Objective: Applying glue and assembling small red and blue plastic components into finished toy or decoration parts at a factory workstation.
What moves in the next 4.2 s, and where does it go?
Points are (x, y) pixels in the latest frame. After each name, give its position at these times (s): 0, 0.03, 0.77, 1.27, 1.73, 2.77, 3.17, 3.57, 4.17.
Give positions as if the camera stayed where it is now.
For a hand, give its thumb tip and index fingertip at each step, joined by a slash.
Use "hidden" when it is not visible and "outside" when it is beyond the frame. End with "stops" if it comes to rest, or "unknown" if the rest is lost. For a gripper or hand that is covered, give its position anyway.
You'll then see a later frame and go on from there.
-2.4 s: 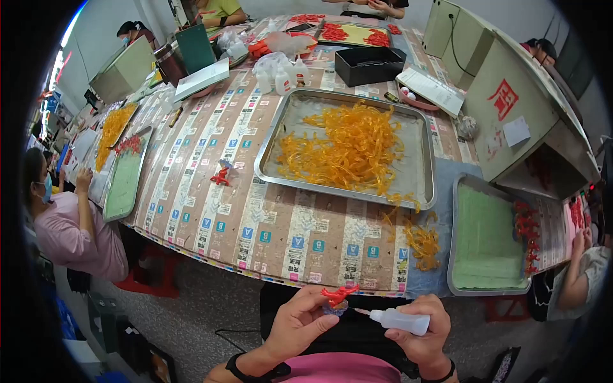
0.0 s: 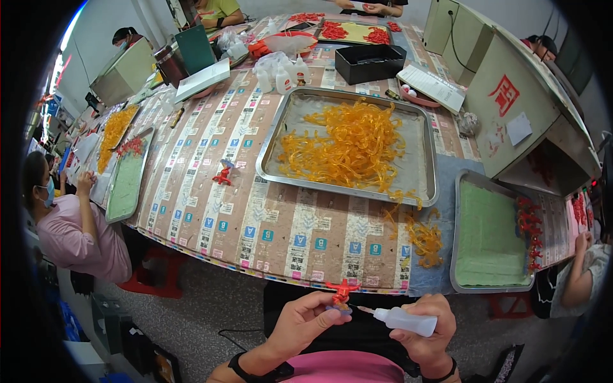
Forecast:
red figurine on blue base: (342, 296) (343, 296) (344, 300) (341, 299) (339, 299) (311, 304) (317, 304) (332, 303) (338, 296)
white glue bottle: (406, 321) (406, 321) (399, 320) (406, 318) (400, 319) (327, 255) (324, 247) stops
left hand: (334, 312)/(342, 297) (335, 312)/(343, 299) (344, 318)/(346, 303) (344, 319)/(334, 299) (340, 318)/(332, 298) (309, 321)/(314, 306) (318, 319)/(325, 299) (330, 320)/(337, 296) (336, 315)/(342, 295)
right hand: (385, 336)/(410, 312) (385, 336)/(410, 311) (378, 334)/(402, 312) (385, 333)/(410, 309) (379, 333)/(407, 309) (326, 265)/(329, 242) (377, 243)/(380, 228) (389, 233)/(394, 230) (392, 249)/(390, 242)

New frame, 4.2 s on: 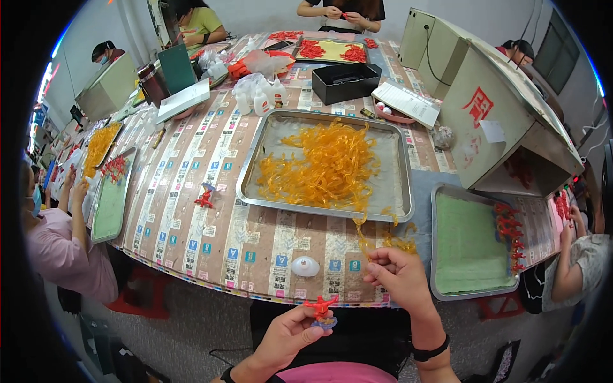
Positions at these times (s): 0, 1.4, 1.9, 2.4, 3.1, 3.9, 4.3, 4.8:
red figurine on blue base: (322, 311) (341, 316) (345, 318) (345, 321) (345, 324) (349, 323) (348, 320) (354, 310)
curved translucent orange plastic piece: (365, 245) (350, 314) (345, 322) (342, 326) (338, 329) (337, 326) (336, 321) (357, 318)
left hand: (321, 330)/(326, 310) (339, 336)/(342, 314) (343, 340)/(345, 320) (345, 341)/(348, 323) (343, 342)/(348, 324) (346, 340)/(351, 323) (347, 332)/(344, 319) (349, 326)/(349, 305)
right hand: (371, 264)/(369, 257) (361, 327)/(359, 316) (361, 330)/(357, 318) (360, 331)/(358, 321) (355, 333)/(357, 325) (355, 334)/(357, 327) (352, 333)/(355, 325) (352, 326)/(362, 322)

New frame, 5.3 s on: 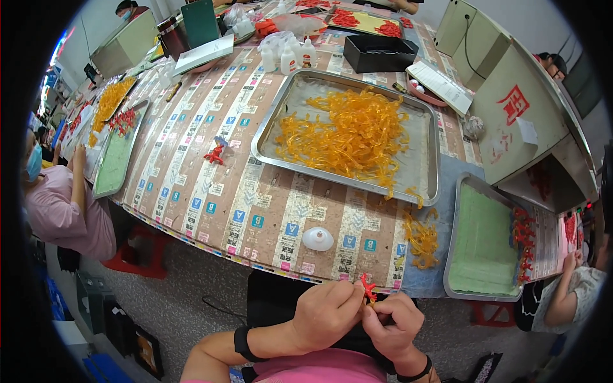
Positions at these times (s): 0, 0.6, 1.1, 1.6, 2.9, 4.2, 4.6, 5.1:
curved translucent orange plastic piece: (371, 302) (380, 301) (373, 307) (366, 314) stops
right hand: (365, 310)/(375, 310) (372, 308)/(380, 311) (370, 309)/(380, 310) (360, 327)/(352, 288) (363, 329)/(353, 292) stops

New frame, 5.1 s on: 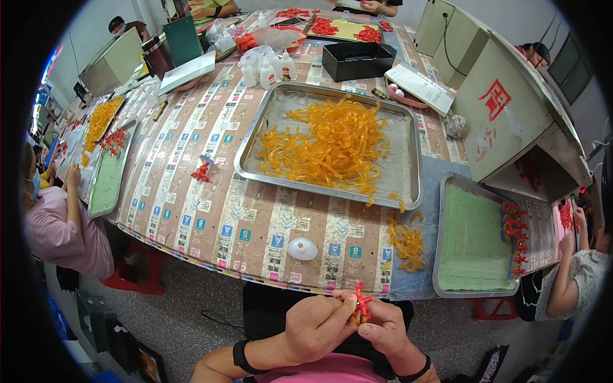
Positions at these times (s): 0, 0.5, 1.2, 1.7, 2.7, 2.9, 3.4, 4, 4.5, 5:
red figurine on blue base: (362, 305) (360, 307) (365, 299) (366, 304) (367, 304) (373, 302) (487, 258) (504, 247) (512, 249) (512, 249)
red figurine on blue base: (202, 170) (202, 170) (202, 170) (202, 170) (202, 170) (202, 170) (202, 170) (202, 170) (202, 170) (207, 188)
curved translucent orange plastic piece: (358, 319) (357, 319) (353, 301) (350, 306) (357, 308) (362, 309) (474, 257) hidden hidden hidden
left hand: (355, 318)/(355, 299) (355, 317)/(354, 298) (349, 309)/(360, 296) (353, 315)/(365, 298) (351, 308)/(363, 301) (354, 304)/(368, 301) (339, 326)/(346, 303) (280, 311)/(286, 290) (201, 206)/(193, 184) (211, 200)/(209, 187)
right hand: (355, 330)/(344, 297) (356, 331)/(345, 298) (374, 311)/(373, 305) (372, 317)/(374, 310) (392, 300)/(392, 291) (386, 299)/(386, 289) (488, 268)/(489, 265) (511, 249)/(512, 245) (482, 274)/(484, 265) (376, 311)/(375, 303)

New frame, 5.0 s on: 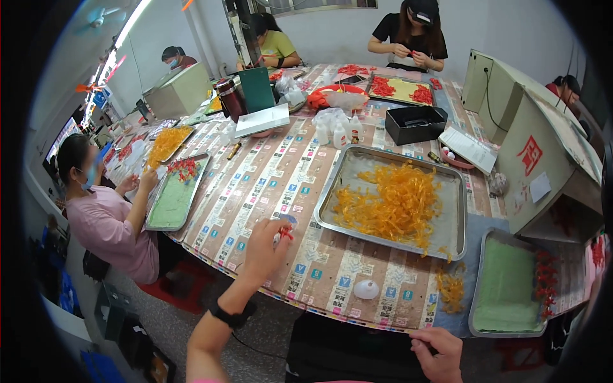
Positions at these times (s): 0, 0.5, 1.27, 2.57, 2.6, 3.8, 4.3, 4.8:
red figurine on blue base: (285, 229) (347, 358) (335, 327) (371, 324) stops
white glue bottle: (367, 289) (367, 289) (367, 289) (427, 346) stops
left hand: (286, 239)/(287, 228) (335, 362)/(348, 354) (340, 338)/(341, 323) (371, 338)/(377, 317) (371, 338)/(377, 317) (369, 341)/(375, 320) (369, 342)/(374, 322) (366, 337)/(371, 321)
right hand: (419, 341)/(419, 334) (357, 369)/(350, 341) (371, 331)/(390, 303) (409, 360)/(431, 341) stops

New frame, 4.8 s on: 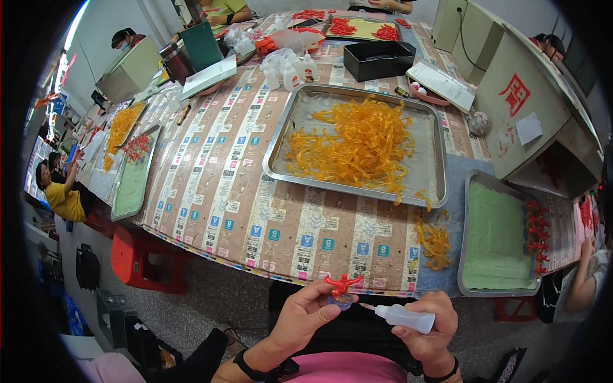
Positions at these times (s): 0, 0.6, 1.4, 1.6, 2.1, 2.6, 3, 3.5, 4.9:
red figurine on blue base: (342, 291) (351, 296) (343, 298) (340, 298) (339, 297) (335, 298) (315, 297) (319, 299) (352, 301)
white glue bottle: (406, 318) (406, 318) (409, 319) (406, 319) (401, 320) (406, 318) (358, 260) (345, 246) (345, 246)
left hand: (339, 308)/(344, 287) (344, 309)/(348, 295) (350, 314)/(341, 300) (348, 315)/(336, 297) (341, 316)/(333, 298) (338, 315)/(331, 297) (317, 313)/(315, 294) (319, 313)/(320, 298) (346, 318)/(354, 297)
right hand: (388, 332)/(412, 309) (388, 332)/(411, 308) (388, 334)/(413, 310) (386, 334)/(412, 309) (380, 335)/(407, 311) (384, 329)/(409, 308) (353, 270)/(362, 248) (405, 251)/(412, 241) (378, 315)/(375, 304)

